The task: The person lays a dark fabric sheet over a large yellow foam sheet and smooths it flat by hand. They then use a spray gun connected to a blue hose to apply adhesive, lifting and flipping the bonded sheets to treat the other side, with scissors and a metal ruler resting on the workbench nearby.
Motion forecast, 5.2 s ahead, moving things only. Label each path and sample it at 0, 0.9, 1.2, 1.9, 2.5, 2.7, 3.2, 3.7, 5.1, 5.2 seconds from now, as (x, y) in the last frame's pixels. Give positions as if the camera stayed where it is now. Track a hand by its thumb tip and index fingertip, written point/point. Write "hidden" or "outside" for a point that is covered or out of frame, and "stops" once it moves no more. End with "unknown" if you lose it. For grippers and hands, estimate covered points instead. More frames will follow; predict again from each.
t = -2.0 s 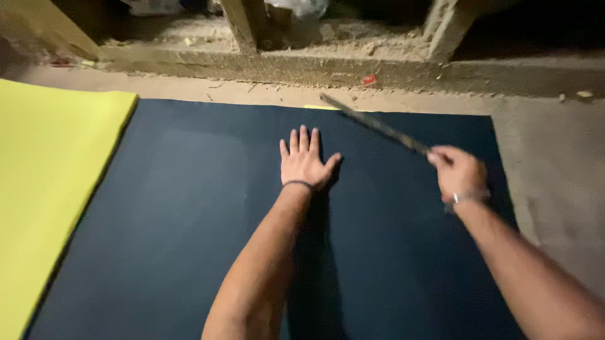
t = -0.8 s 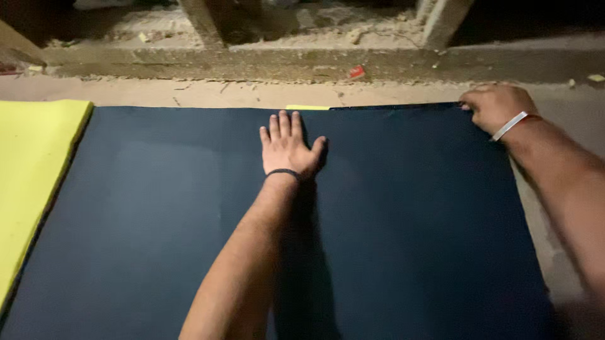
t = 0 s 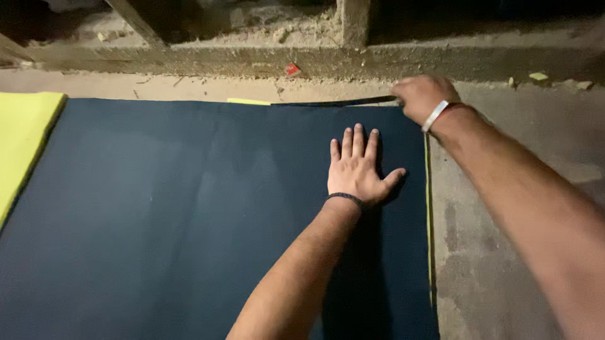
long metal ruler-like blade: (338, 102) (408, 90) (317, 101) outside (542, 329) (500, 322) outside (452, 291) (431, 142) (432, 142)
thin yellow foam strip: (260, 102) (260, 102) (314, 107) outside outside stops
left hand: (404, 171)/(371, 129) (400, 170)/(370, 129) (398, 171)/(370, 130) (396, 169)/(371, 130) outside/(428, 290) outside outside/(337, 306) (380, 312)/(356, 260) (395, 241)/(377, 196) (395, 240)/(377, 196)
right hand: (409, 100)/(398, 94) (481, 112)/(478, 99) (368, 111)/(374, 95) outside outside outside outside outside/(466, 330) (431, 196)/(439, 175) (431, 195)/(438, 174)

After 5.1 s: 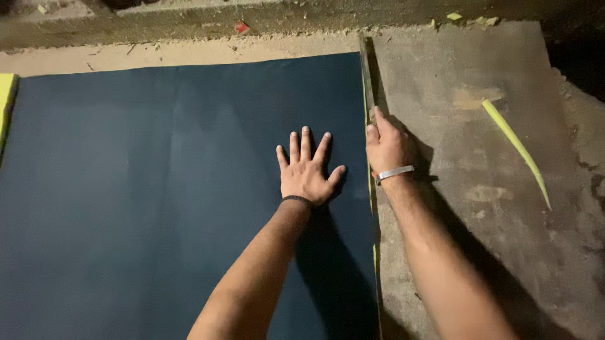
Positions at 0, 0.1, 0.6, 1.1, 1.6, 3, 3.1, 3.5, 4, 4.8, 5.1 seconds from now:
long metal ruler-like blade: (367, 80) (368, 80) (365, 87) (368, 123) (379, 227) (428, 329) (425, 335) (427, 312) (410, 274) hidden hidden
left hand: (343, 168)/(327, 133) (343, 167)/(327, 133) (343, 168)/(326, 134) (343, 167)/(326, 132) (348, 173)/(333, 137) (337, 297)/(342, 282) (314, 307)/(319, 292) outside/(246, 338) outside outside outside
right hand: (370, 128)/(376, 109) (370, 127)/(376, 108) (366, 135)/(370, 116) (369, 187)/(373, 166) (379, 280)/(385, 255) outside outside outside/(445, 336) (427, 327)/(433, 298) outside outside

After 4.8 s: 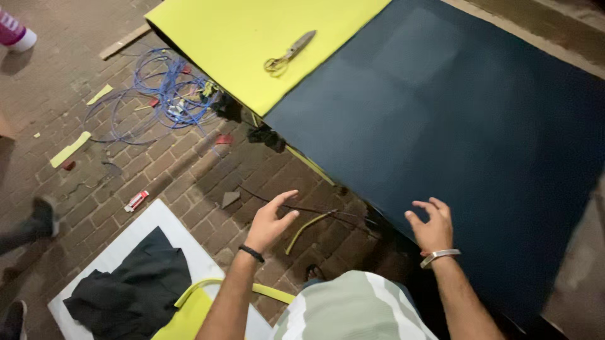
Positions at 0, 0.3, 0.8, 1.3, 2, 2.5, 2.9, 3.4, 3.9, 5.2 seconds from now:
large brass-handled scissors: (289, 54) (289, 54) (289, 54) (295, 59) (316, 133) (336, 134) (340, 131) (350, 126) (353, 155) outside
left hand: (295, 213)/(294, 192) (252, 193)/(252, 179) (218, 146)/(217, 137) (215, 127)/(218, 120) (285, 81)/(287, 72) (300, 73)/(301, 72) (305, 74)/(304, 75) (267, 134)/(266, 136) (230, 196)/(224, 188) (428, 272)/(432, 244)
right hand: (408, 214)/(416, 204) (361, 193)/(364, 184) (279, 105)/(282, 97) (285, 73)/(287, 79) (302, 165)/(305, 172) (318, 170)/(320, 177) (326, 169)/(327, 176) (336, 161)/(339, 170) (346, 188)/(349, 194) outside

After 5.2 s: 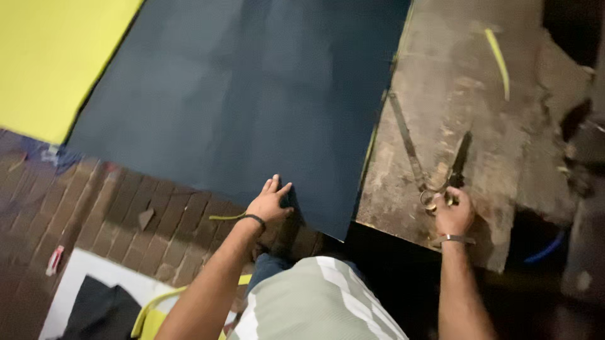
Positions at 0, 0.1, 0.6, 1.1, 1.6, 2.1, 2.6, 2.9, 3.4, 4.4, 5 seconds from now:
large brass-handled scissors: (451, 177) (445, 167) (401, 195) stops
yellow foam sheet with bonded dark fabric: (208, 85) (208, 85) (208, 85) (208, 85) (208, 85) (162, 48) (169, 48) (202, 71) (248, 88) (253, 99) (261, 110)
left hand: (290, 211)/(289, 183) (289, 209)/(287, 184) (211, 208)/(205, 194) (126, 222)/(127, 213) (85, 208)/(90, 202) (24, 180)/(32, 176) outside (10, 134)/(3, 113) (153, 175)/(165, 154) (164, 190)/(161, 163) (131, 160)/(143, 163)
right hand: (433, 191)/(444, 187) (420, 181)/(430, 174) (273, 160)/(274, 153) (155, 183)/(159, 176) (114, 147)/(122, 139) (74, 105)/(86, 101) (84, 89)/(91, 69) (220, 152)/(230, 128) (302, 215)/(322, 208) (266, 207)/(277, 208) (247, 195)/(255, 195)

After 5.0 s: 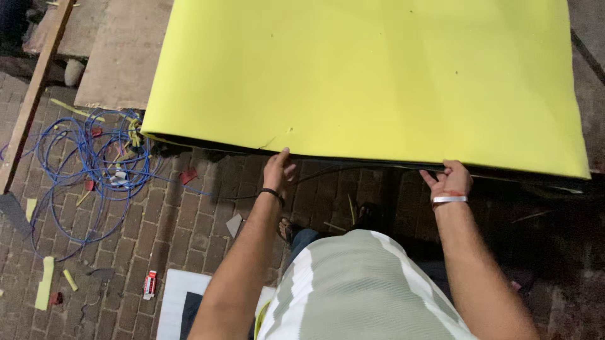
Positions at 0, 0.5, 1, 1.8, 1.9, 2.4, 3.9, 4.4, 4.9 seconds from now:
yellow foam sheet with bonded dark fabric: (369, 76) (367, 72) (369, 58) (363, 45) (363, 44) (359, 45) outside outside (412, 6)
left hand: (287, 143)/(288, 147) (292, 135)/(292, 148) (273, 137)/(267, 148) (277, 130)/(285, 130) (277, 131)/(285, 133) (284, 138)/(290, 140) (235, 33)/(238, 36) unknown
right hand: (446, 150)/(446, 150) (456, 148)/(463, 164) (478, 149)/(481, 156) (440, 142)/(444, 141) (441, 144)/(426, 152) (433, 158)/(428, 161) unknown

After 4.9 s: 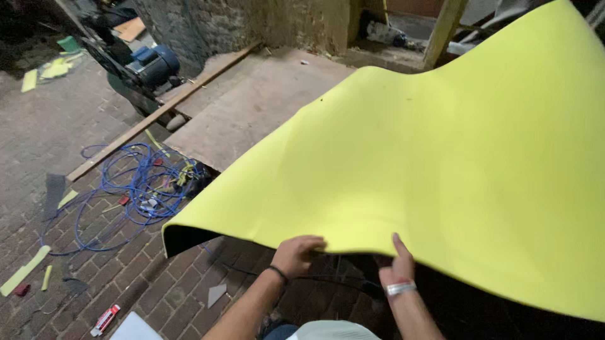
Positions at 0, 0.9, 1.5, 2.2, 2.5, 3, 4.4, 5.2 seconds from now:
yellow foam sheet with bonded dark fabric: (435, 170) (365, 145) (325, 162) (366, 179) (366, 179) (414, 187) (551, 239) outside
left hand: (314, 251)/(318, 244) outside (178, 144)/(176, 139) (245, 177)/(241, 163) (375, 258)/(382, 246) (439, 291)/(449, 283) outside outside
right hand: (399, 238)/(397, 232) (432, 227)/(434, 218) (320, 235)/(328, 234) (434, 319)/(434, 315) outside outside outside outside

